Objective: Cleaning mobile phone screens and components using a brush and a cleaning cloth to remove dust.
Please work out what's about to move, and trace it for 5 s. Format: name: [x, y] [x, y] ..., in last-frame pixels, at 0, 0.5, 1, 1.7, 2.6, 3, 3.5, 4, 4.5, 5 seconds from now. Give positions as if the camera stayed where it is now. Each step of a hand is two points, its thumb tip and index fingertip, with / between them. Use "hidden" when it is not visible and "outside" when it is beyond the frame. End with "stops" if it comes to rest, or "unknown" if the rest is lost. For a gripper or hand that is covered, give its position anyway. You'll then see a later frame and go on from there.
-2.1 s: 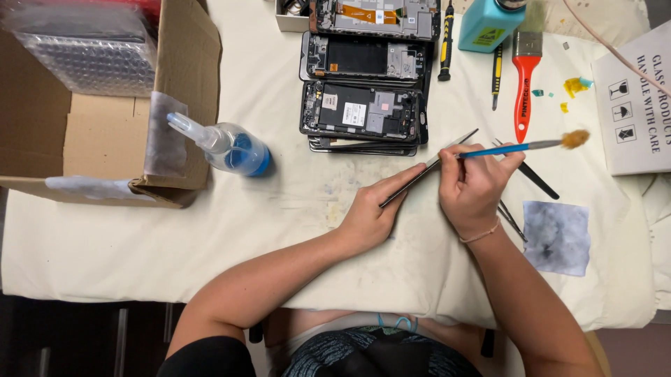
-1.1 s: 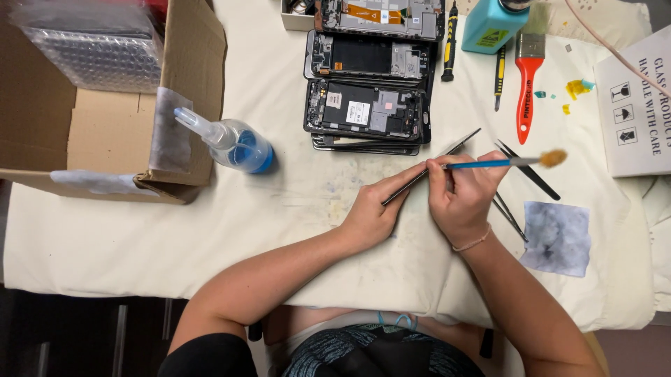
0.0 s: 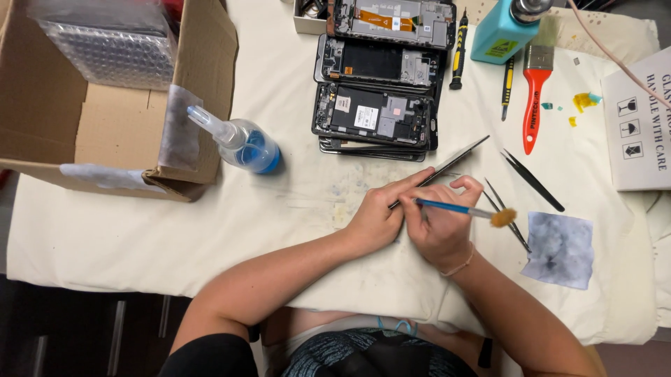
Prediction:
blue double-ended brush: [456, 208] [436, 222] [443, 216] [456, 201] [484, 180] [494, 175] [512, 161] [526, 159] [535, 157] [548, 150]
right hand: [403, 194]/[410, 198] [390, 206]/[397, 210] [398, 201]/[406, 203] [403, 194]/[410, 197] [421, 178]/[424, 182] [425, 174]/[429, 177] [442, 164]/[442, 169] [451, 157]/[451, 165] [461, 150]/[462, 156] [472, 143]/[469, 150]

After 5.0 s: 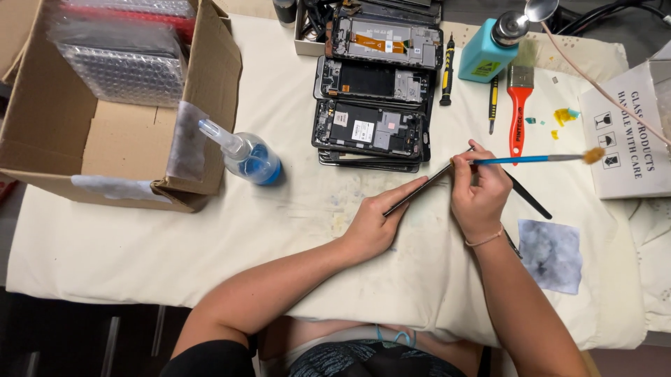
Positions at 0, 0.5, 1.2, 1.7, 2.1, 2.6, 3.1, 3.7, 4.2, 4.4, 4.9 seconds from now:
blue double-ended brush: [530, 159] [542, 142] [563, 131] [529, 142] [530, 146] [521, 163] [492, 171] [485, 181] [470, 194] [471, 191] [454, 214]
right hand: [461, 154]/[459, 160] [477, 144]/[471, 151] [488, 138]/[479, 143] [467, 147]/[464, 155] [462, 155]/[462, 167] [452, 162]/[451, 170] [436, 170]/[437, 178] [425, 178]/[425, 184] [413, 188]/[416, 194] [410, 192]/[414, 196] [394, 205]/[398, 206]

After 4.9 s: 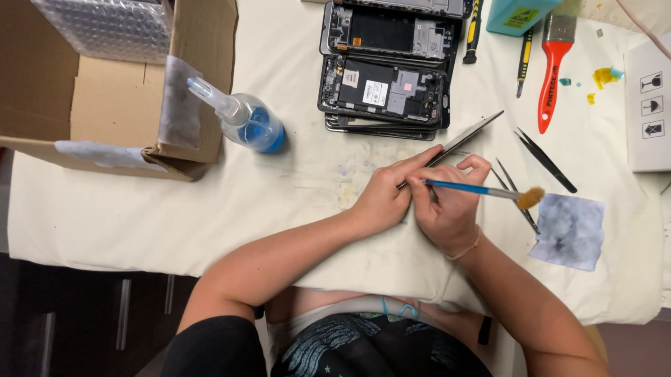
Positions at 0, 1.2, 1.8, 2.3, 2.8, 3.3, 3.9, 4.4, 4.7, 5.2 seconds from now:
blue double-ended brush: [475, 190] [469, 181] [497, 169] [525, 146] [532, 143] [550, 127] [554, 136] [583, 120] [587, 112] [641, 121]
right hand: [409, 178]/[413, 180] [414, 172]/[421, 176] [430, 162]/[433, 165] [447, 146]/[449, 152] [459, 135]/[460, 144] [471, 127]/[471, 135] [482, 122]/[483, 128] [495, 115]/[494, 124] [511, 115]/[499, 136] [565, 154]/[579, 191]

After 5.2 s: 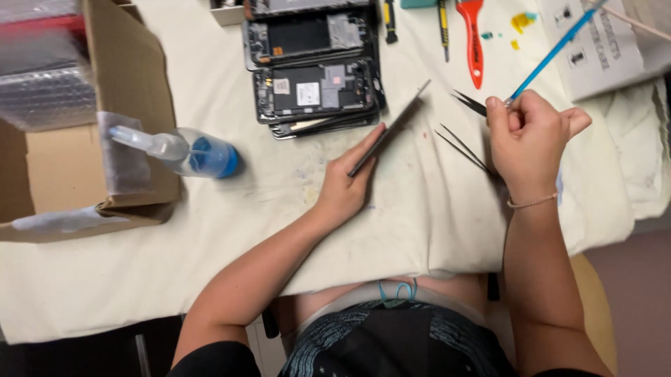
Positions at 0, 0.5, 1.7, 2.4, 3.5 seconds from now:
thin black phone screen: [390, 128] [384, 138] stops
blue double-ended brush: [554, 53] [542, 112] stops
stained grey-blue cleaning cloth: [559, 188] [528, 179] [404, 119] [417, 118] [392, 126]
right hand: [499, 103]/[520, 134] [540, 173]/[545, 173] [406, 131]/[398, 115] [428, 107]/[422, 90] [398, 141]/[384, 128]

